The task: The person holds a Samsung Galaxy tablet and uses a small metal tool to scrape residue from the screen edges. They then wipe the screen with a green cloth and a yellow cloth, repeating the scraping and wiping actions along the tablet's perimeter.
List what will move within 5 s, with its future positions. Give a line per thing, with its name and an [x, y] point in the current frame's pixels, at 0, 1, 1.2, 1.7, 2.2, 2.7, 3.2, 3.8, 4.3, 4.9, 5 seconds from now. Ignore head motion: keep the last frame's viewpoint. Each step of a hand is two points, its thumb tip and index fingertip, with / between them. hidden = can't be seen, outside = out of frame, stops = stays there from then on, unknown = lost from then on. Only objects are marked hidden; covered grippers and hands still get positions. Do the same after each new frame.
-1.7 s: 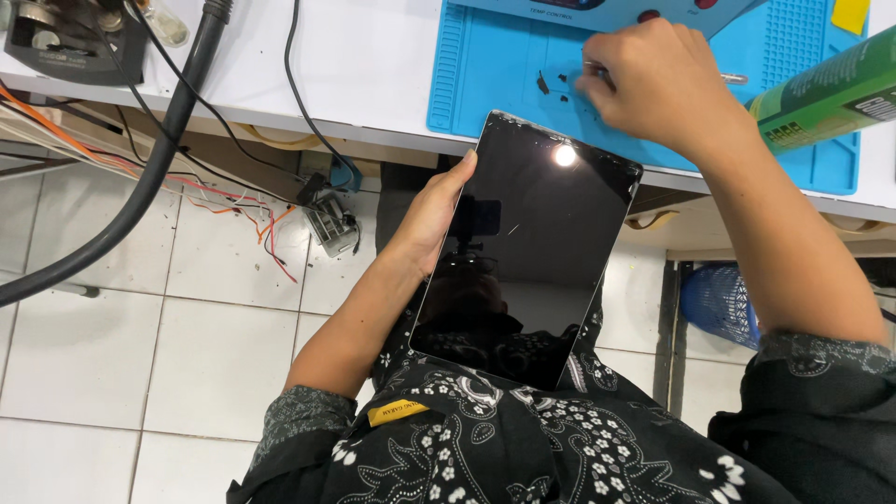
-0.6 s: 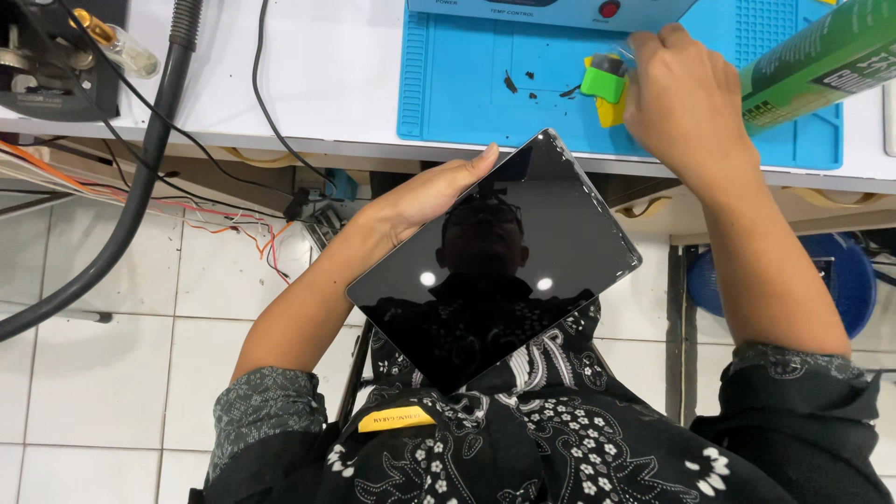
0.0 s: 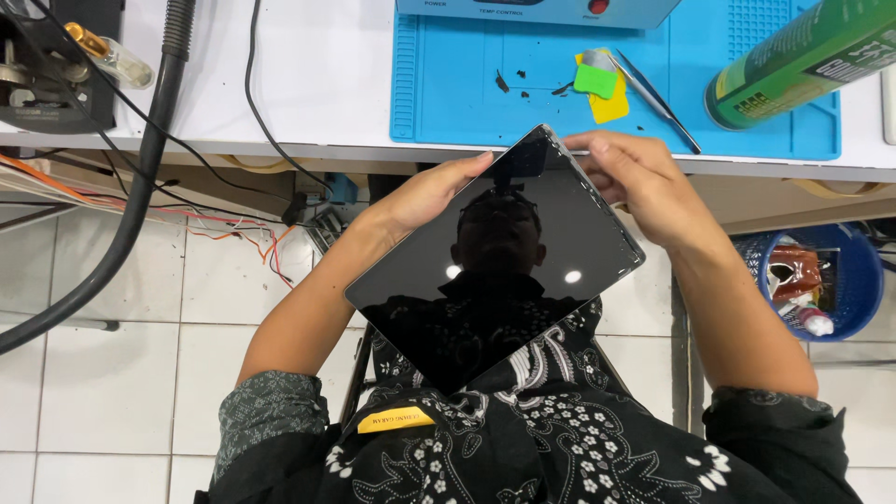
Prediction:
left hand: [478, 155]/[497, 168] [428, 160]/[440, 166] [425, 161]/[436, 167] [423, 162]/[431, 172] [430, 160]/[441, 166] [434, 157]/[447, 164] [430, 160]/[445, 166] [438, 160]/[449, 165] [438, 164]/[446, 167] [447, 183]/[498, 192] [423, 194]/[487, 206]
right hand: [601, 140]/[563, 140] [609, 243]/[617, 189] [608, 242]/[616, 190] [597, 254]/[614, 183] [604, 254]/[622, 182] [607, 254]/[626, 184] [607, 256]/[626, 183] [606, 256]/[625, 185] [621, 255]/[615, 174] [590, 159]/[561, 154] [597, 162]/[569, 159]

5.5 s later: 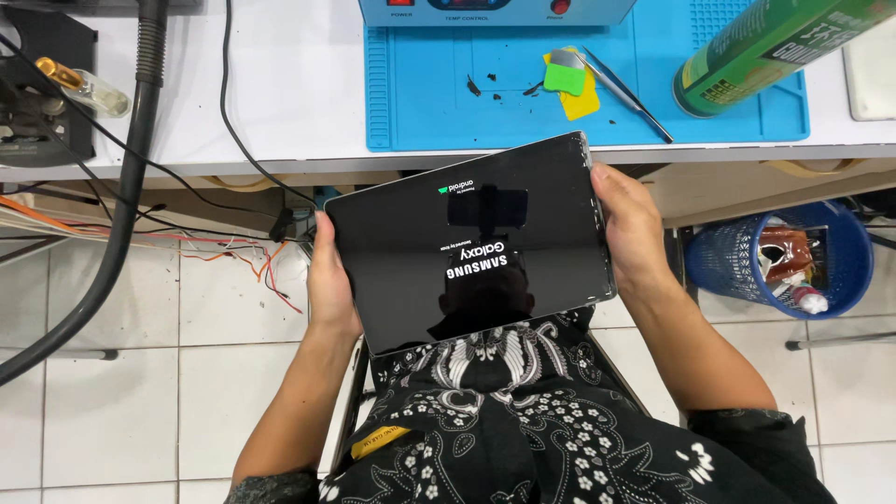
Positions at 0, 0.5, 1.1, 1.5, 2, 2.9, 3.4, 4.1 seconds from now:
black Samsung Galaxy tablet: [473, 242] [456, 226] stops
metal scraper blade with green grip: [564, 73] [565, 74] [566, 40] [556, 101] [553, 105] stops
left hand: [317, 221]/[364, 200] [314, 175]/[347, 172] [313, 164]/[344, 163] [315, 164]/[349, 163] [312, 163]/[345, 160] [313, 163]/[344, 157] [313, 162]/[348, 162] [314, 161]/[341, 158]
right hand: [591, 168]/[568, 167] [596, 77]/[578, 55] [588, 30]/[587, 39] [565, 103]/[561, 87] [560, 106]/[558, 92] [561, 107]/[560, 93] [563, 107]/[555, 100] [561, 112]/[563, 98]

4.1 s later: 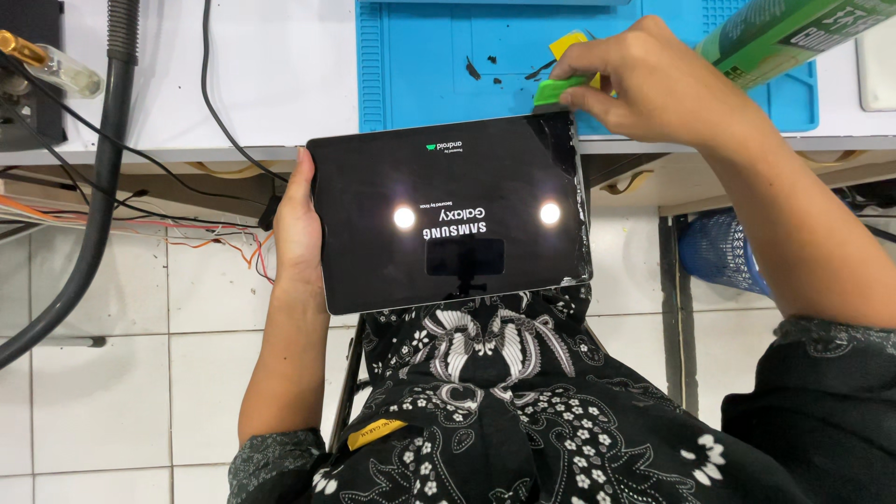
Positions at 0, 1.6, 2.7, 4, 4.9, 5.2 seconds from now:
green spray can: [791, 34] [810, 60] [681, 180] [837, 11] stops
right hand: [564, 99]/[566, 84] [861, 7]/outside [615, 198]/[581, 157] unknown

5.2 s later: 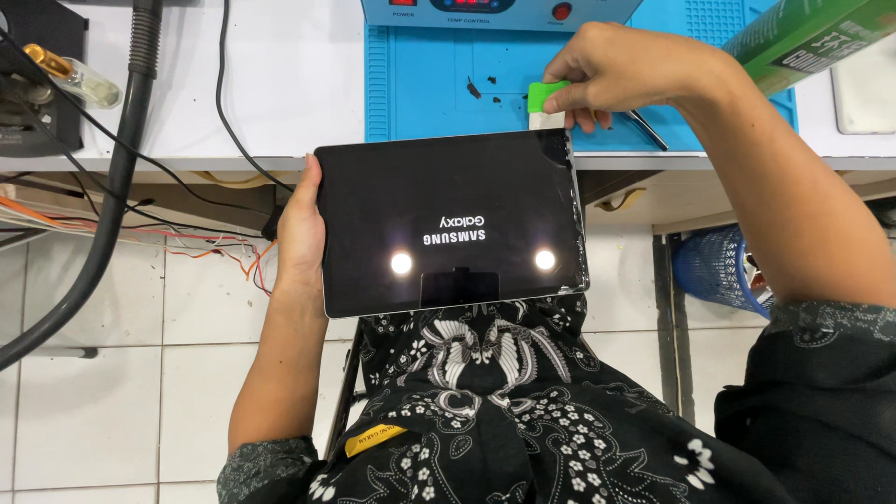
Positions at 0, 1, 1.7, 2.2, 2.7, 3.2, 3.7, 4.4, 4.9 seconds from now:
right hand: [545, 108]/[571, 126] [547, 110]/[570, 124] [548, 110]/[568, 123] [550, 113]/[596, 106] [548, 112]/[573, 120] [550, 115]/[574, 111] [550, 110]/[565, 121] stops

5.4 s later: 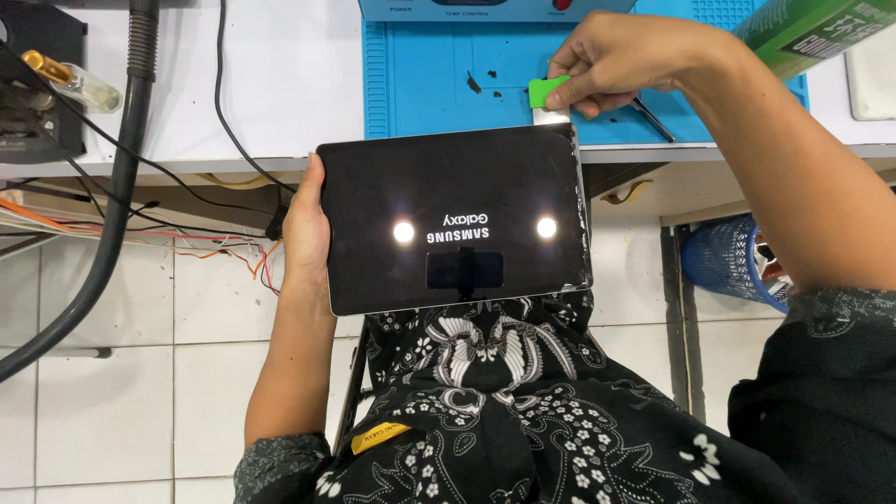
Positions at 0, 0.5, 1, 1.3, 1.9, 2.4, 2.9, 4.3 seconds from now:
metal scraper blade with green grip: [549, 99] [553, 90] [626, 48] [636, 51] stops
metal tweezers: [645, 113] [645, 113] [645, 113] [624, 68] [641, 95] [609, 138] [601, 137] [601, 127]
right hand: [549, 105]/[569, 115] [556, 95]/[579, 105] [636, 47]/[651, 3] [624, 70]/[647, 58] [655, 98]/[654, 88] [607, 145]/[593, 127] [605, 146]/[583, 121] [604, 134]/[577, 114]

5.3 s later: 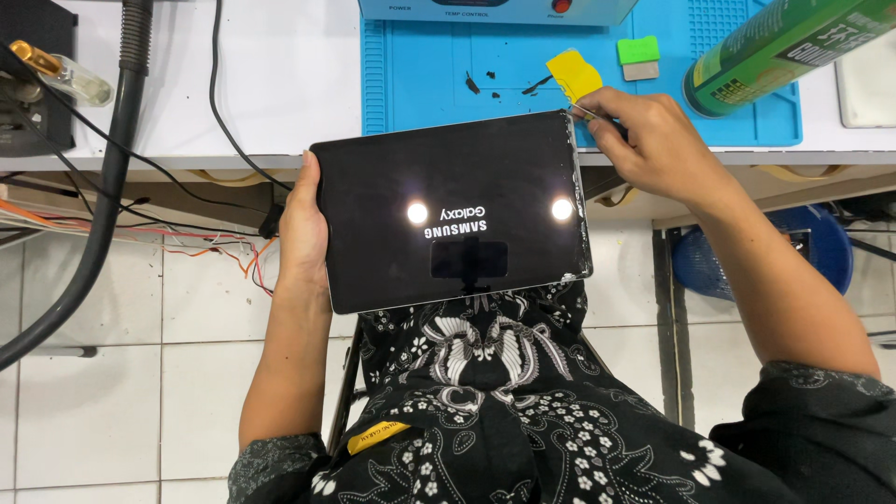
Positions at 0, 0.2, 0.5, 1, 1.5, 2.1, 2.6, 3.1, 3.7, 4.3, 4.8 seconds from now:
metal tweezers: [602, 119] [601, 118] [603, 119] [591, 93] [576, 96] [567, 88] [561, 88] [572, 75] [611, 49] [614, 55] [516, 212]
left hand: [308, 153]/[337, 157] [307, 152]/[341, 153] [307, 152]/[336, 156] [306, 151]/[330, 160] [306, 151]/[326, 161] [306, 153]/[325, 161] [305, 152]/[324, 161] [308, 151]/[324, 158] [303, 156]/[317, 163] [303, 146]/[314, 154] unknown
right hand: [594, 123]/[575, 115] [593, 121]/[576, 116] [594, 118]/[579, 116] [564, 115]/[558, 109] [562, 107]/[570, 103] [561, 106]/[564, 108] [559, 101]/[568, 103] [564, 87]/[570, 89] [603, 51]/[594, 52] [603, 76]/[600, 59] [509, 197]/[509, 198]

